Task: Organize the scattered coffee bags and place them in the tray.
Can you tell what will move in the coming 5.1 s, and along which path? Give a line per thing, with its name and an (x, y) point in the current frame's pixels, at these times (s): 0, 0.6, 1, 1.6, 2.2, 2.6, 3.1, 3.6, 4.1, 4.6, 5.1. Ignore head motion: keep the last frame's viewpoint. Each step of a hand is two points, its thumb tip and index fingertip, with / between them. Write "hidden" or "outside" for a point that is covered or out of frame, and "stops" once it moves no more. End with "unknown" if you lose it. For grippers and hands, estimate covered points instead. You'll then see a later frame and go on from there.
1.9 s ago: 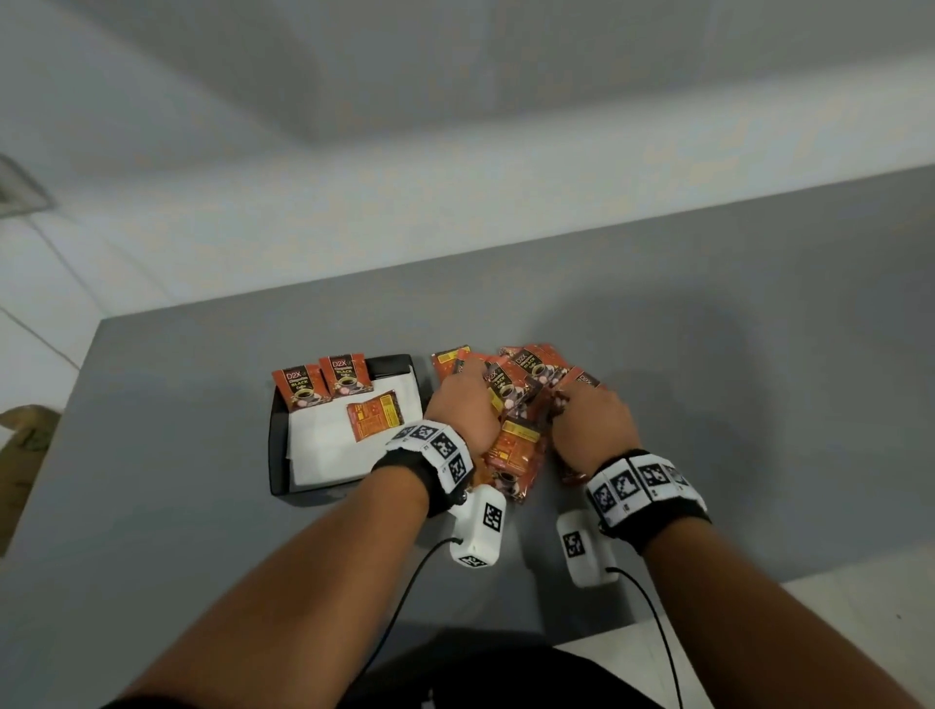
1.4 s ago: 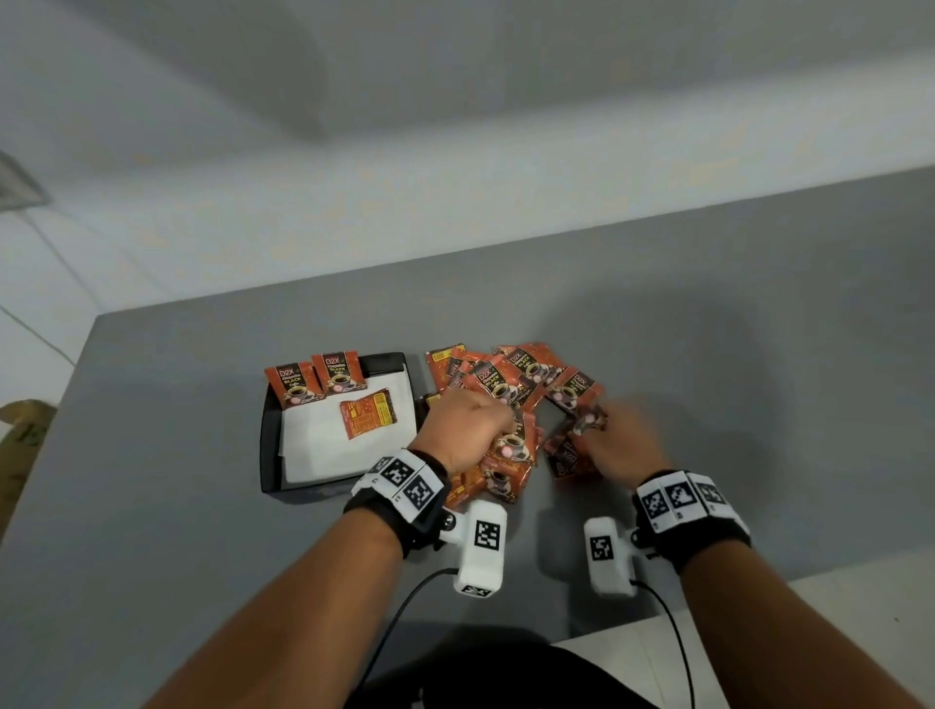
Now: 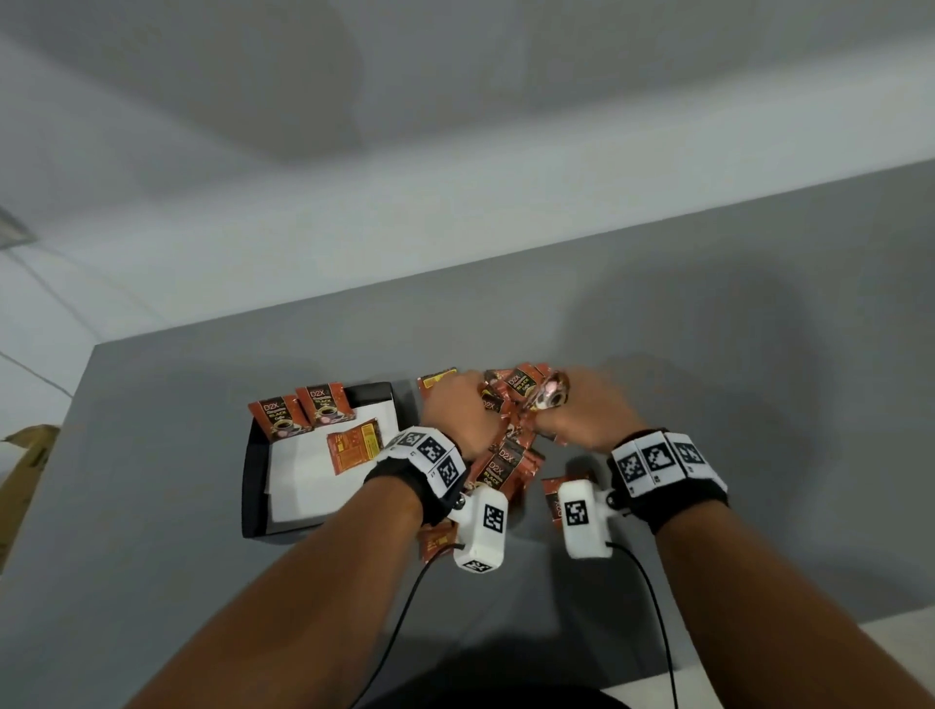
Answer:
stack of orange coffee bags: (504, 456) (495, 461) (508, 463) (490, 471) (463, 489) (471, 506) (480, 541) (489, 527) (485, 525) (311, 429) (342, 484)
handful of orange coffee bags: (544, 390) (513, 397) (574, 366) (496, 485) (569, 487) (567, 511) (512, 473) (512, 476) (514, 458) (368, 411) (335, 486)
left hand: (491, 413)/(496, 406) (443, 388)/(446, 378) (476, 414)/(459, 403) (466, 413)/(460, 397) (448, 472)/(454, 434) (451, 517)/(441, 516) (473, 549)/(461, 537) (475, 531)/(475, 509) (474, 537)/(475, 509) (287, 452)/(276, 395) (304, 532)/(312, 477)
right hand: (530, 426)/(533, 417) (493, 430)/(508, 405) (548, 395)/(558, 382) (507, 500)/(478, 464) (567, 530)/(557, 483) (562, 543)/(565, 475) (507, 520)/(501, 455) (508, 503)/(516, 448) (516, 497)/(516, 455) (367, 435)/(377, 406) (320, 525)/(339, 473)

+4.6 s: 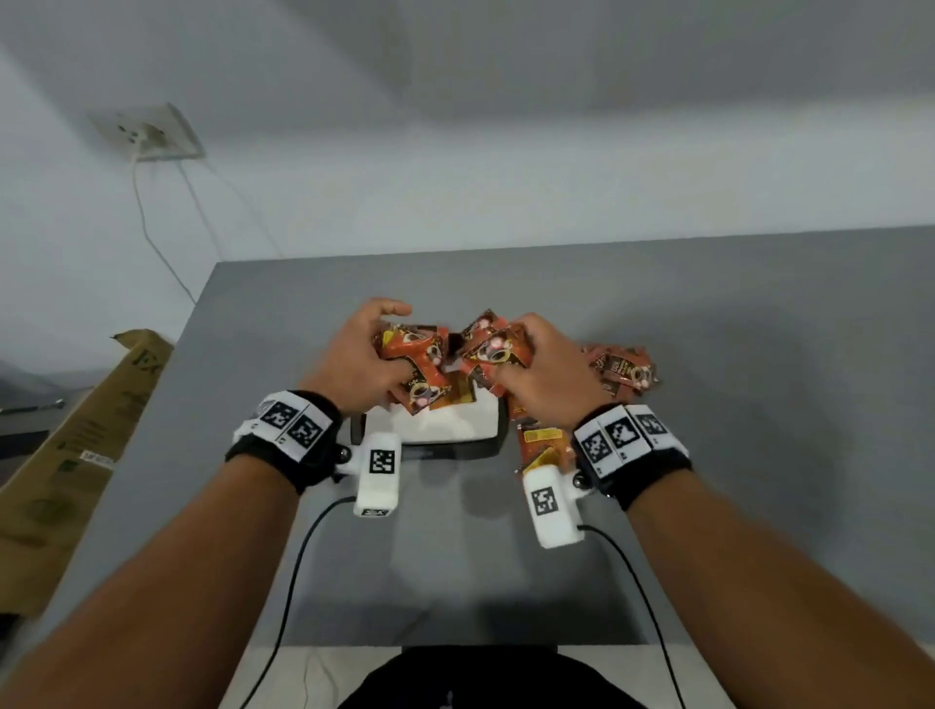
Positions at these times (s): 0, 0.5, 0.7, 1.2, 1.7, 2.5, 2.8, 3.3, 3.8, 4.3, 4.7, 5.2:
stack of orange coffee bags: (418, 363) (424, 418) (425, 424) (424, 429) (420, 431) (410, 427) stops
handful of orange coffee bags: (492, 346) (440, 414) hidden hidden hidden hidden hidden hidden hidden hidden hidden hidden
handful of orange coffee bags: hidden hidden hidden hidden hidden (586, 409) (592, 429) (588, 449) (595, 448) (611, 425) (629, 406) (616, 385)
left hand: (412, 371)/(412, 318) (411, 446)/(419, 403) (406, 453)/(411, 410) (411, 451)/(404, 416) (413, 454)/(416, 419) (510, 409)/(519, 399) (554, 455)/(566, 430) (573, 445)/(560, 429) (576, 441)/(566, 428) (565, 473)/(550, 420) (564, 481)/(551, 434) (565, 413)/(557, 383)
right hand: (489, 368)/(500, 345) (426, 442)/(441, 404) (429, 446)/(442, 403) (434, 449)/(448, 415) (424, 446)/(438, 419) (591, 427)/(589, 402) (596, 438)/(592, 405) (571, 476)/(580, 443) (579, 468)/(596, 448) (602, 431)/(610, 426) (615, 421)/(610, 401) (602, 408)/(627, 390)

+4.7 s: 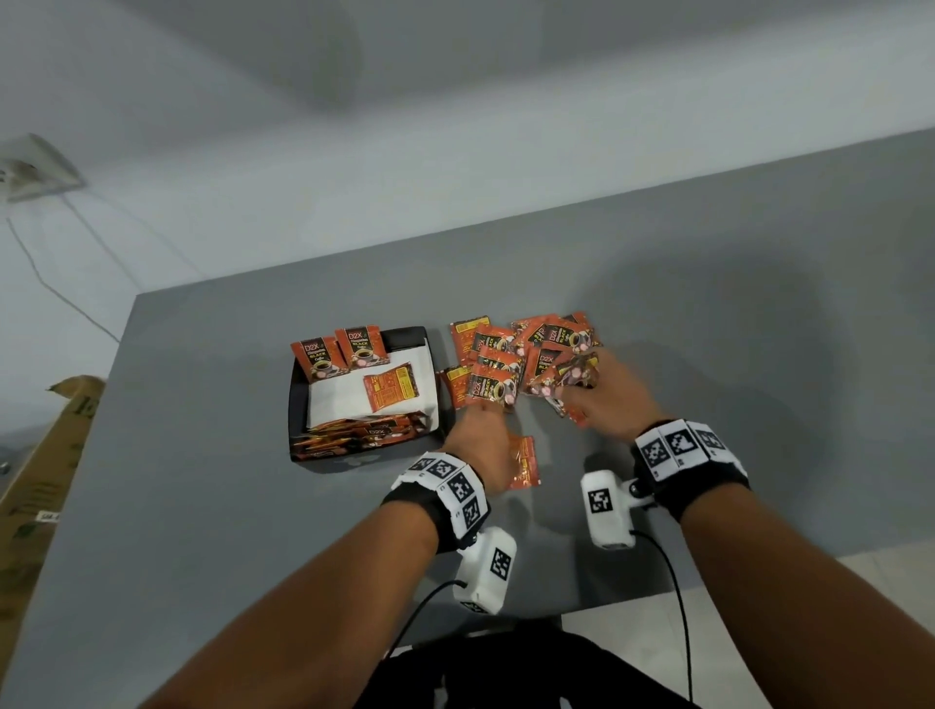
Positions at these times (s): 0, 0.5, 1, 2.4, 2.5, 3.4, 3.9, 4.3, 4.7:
stack of orange coffee bags: (361, 433) (361, 433) (361, 433) (361, 433) (361, 433) (345, 415) (338, 424) (331, 425) (322, 410)
handful of orange coffee bags: (565, 376) (556, 356) (588, 316) (378, 364) (369, 388) hidden hidden hidden hidden
left hand: (513, 460)/(496, 416) (507, 393)/(497, 363) (515, 401)/(502, 394) (334, 374)/(343, 355) (340, 388)/(340, 378) (355, 431)/(354, 371) (359, 464)/(356, 392) (369, 456)/(361, 402) (365, 439)/(362, 375)
right hand: (553, 393)/(547, 374) (545, 381)/(569, 358) (574, 332)/(576, 328) (388, 370)/(375, 345) (384, 397)/(363, 379) (353, 442)/(356, 382) (366, 454)/(360, 387) (365, 436)/(362, 395) (372, 388)/(380, 350)

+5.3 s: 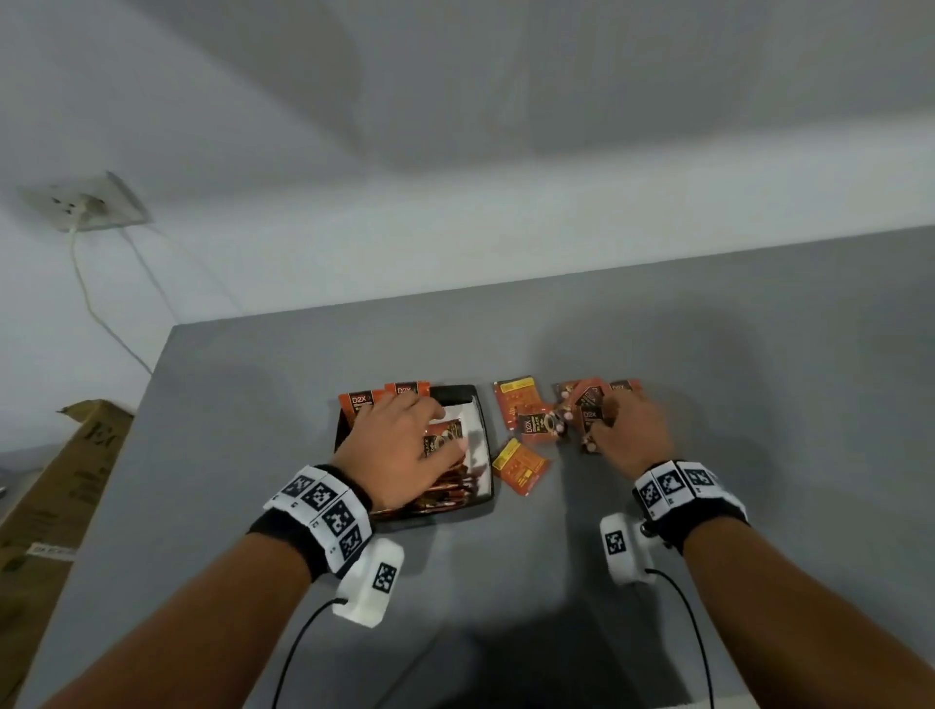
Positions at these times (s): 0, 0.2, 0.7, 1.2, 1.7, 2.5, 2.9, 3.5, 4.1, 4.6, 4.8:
stack of orange coffee bags: (443, 490) (464, 476) stops
handful of orange coffee bags: (592, 405) (591, 403) (602, 412) (590, 410) (600, 408) (649, 376) (583, 406) (619, 410) (514, 415) (409, 419) hidden
orange coffee bag with yellow label: (517, 398) (517, 398) (517, 398) (517, 398) (515, 391) (530, 388) hidden hidden (402, 385) (372, 436) hidden
left hand: (468, 439)/(445, 419) (523, 413)/(522, 404) (549, 479)/(531, 438) (550, 463)/(546, 440) (556, 439)/(536, 401) (537, 406)/(515, 386) (533, 408)/(517, 374) (554, 418)/(529, 383) (397, 393)/(405, 384) (361, 429)/(375, 421) (352, 403)/(363, 366)
right hand: (598, 429)/(600, 410) (590, 429)/(605, 385) (599, 442)/(616, 409) (590, 418)/(603, 400) (608, 418)/(618, 395) (630, 379)/(641, 400) (578, 419)/(581, 394) (610, 420)/(621, 405) (479, 377)/(468, 362) (410, 425)/(413, 417) (423, 392)/(419, 367)

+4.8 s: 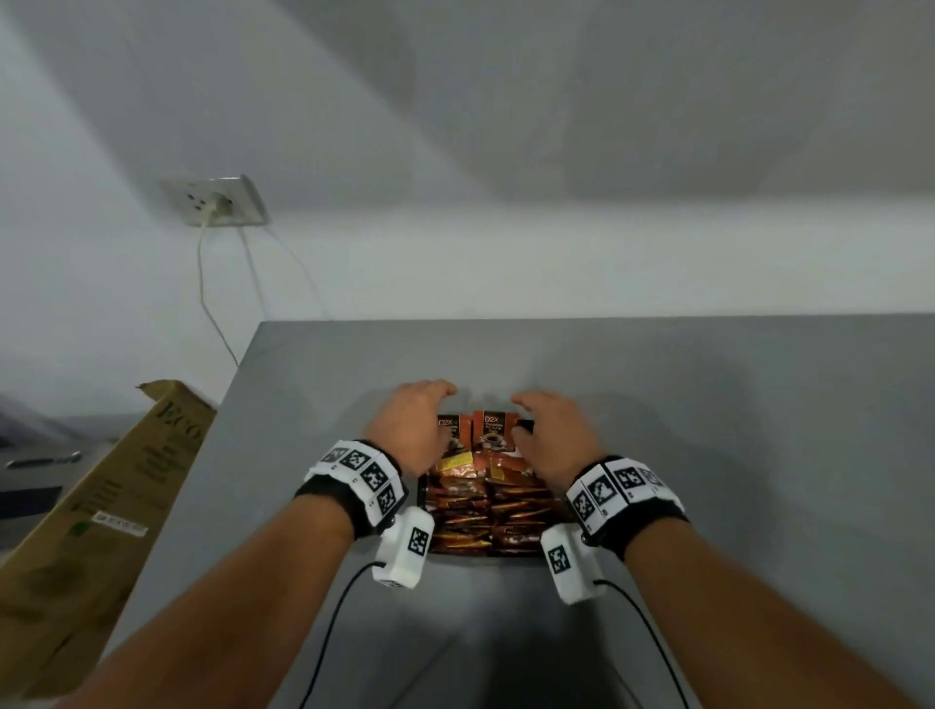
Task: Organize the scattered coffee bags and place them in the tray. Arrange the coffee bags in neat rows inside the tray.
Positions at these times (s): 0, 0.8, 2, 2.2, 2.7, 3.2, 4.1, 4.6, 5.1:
stack of orange coffee bags: (489, 515) (489, 510) (493, 529) (495, 532) (493, 515) (496, 570) (488, 551) (501, 542) (504, 546)
left hand: (443, 426)/(455, 390) (465, 468)/(469, 459) (483, 556)/(499, 470) (483, 561)/(495, 473) (484, 539)/(488, 471) (487, 602)/(494, 515) (500, 587)/(490, 500) (506, 569)/(493, 473) (486, 519)/(479, 464)
right hand: (516, 425)/(510, 397) (471, 486)/(492, 471) (508, 586)/(486, 489) (506, 574)/(486, 493) (496, 546)/(488, 472) (499, 603)/(495, 517) (486, 581)/(488, 499) (508, 538)/(511, 470) (518, 511)/(509, 466)

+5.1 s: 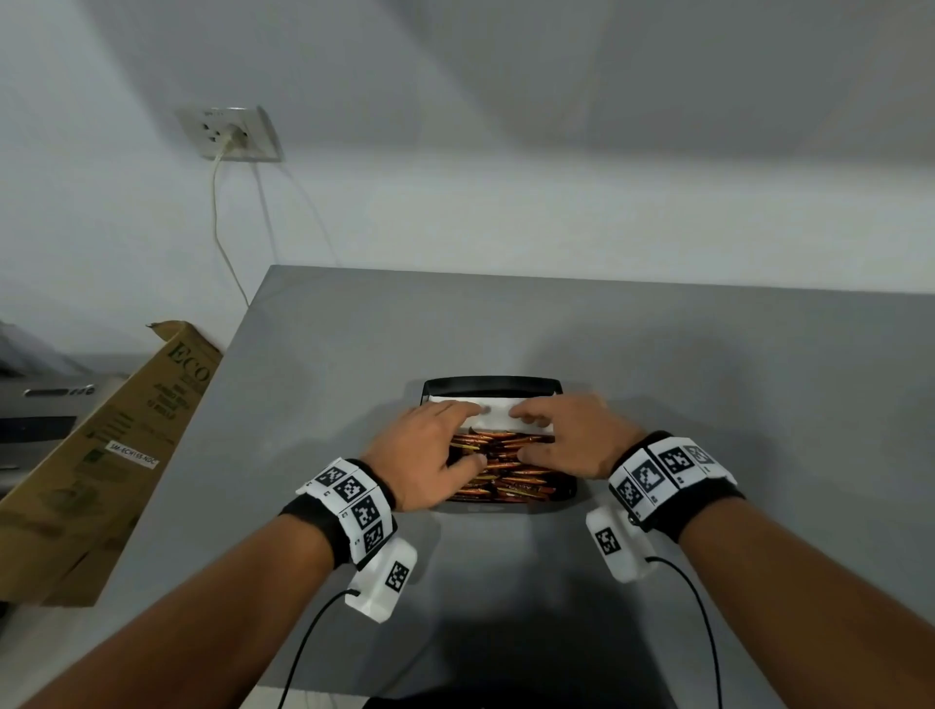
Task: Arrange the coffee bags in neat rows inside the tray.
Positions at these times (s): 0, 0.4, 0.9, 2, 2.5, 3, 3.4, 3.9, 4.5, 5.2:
stack of orange coffee bags: (501, 466) (500, 467) (516, 497) stops
small bunch of orange coffee bags: hidden (500, 425) (529, 405) (492, 435) (490, 400) (492, 403) (506, 403) (492, 414) (499, 393) (491, 417)
left hand: (485, 452)/(481, 404) (468, 446)/(467, 443) (481, 445)/(474, 429) (505, 419)/(529, 399) (500, 394)/(487, 356) (502, 411)/(488, 365) (466, 399)/(480, 370) (490, 424)/(469, 363) (494, 414)/(476, 374) (486, 394)/(475, 380)
right hand: (516, 448)/(510, 408) (508, 440)/(496, 426) (549, 402)/(536, 395) (491, 475)/(468, 379) (514, 408)/(521, 378) (508, 396)/(512, 372) (533, 387)/(524, 377) (515, 409)/(507, 396) (523, 387)/(516, 373) (502, 414)/(493, 398)

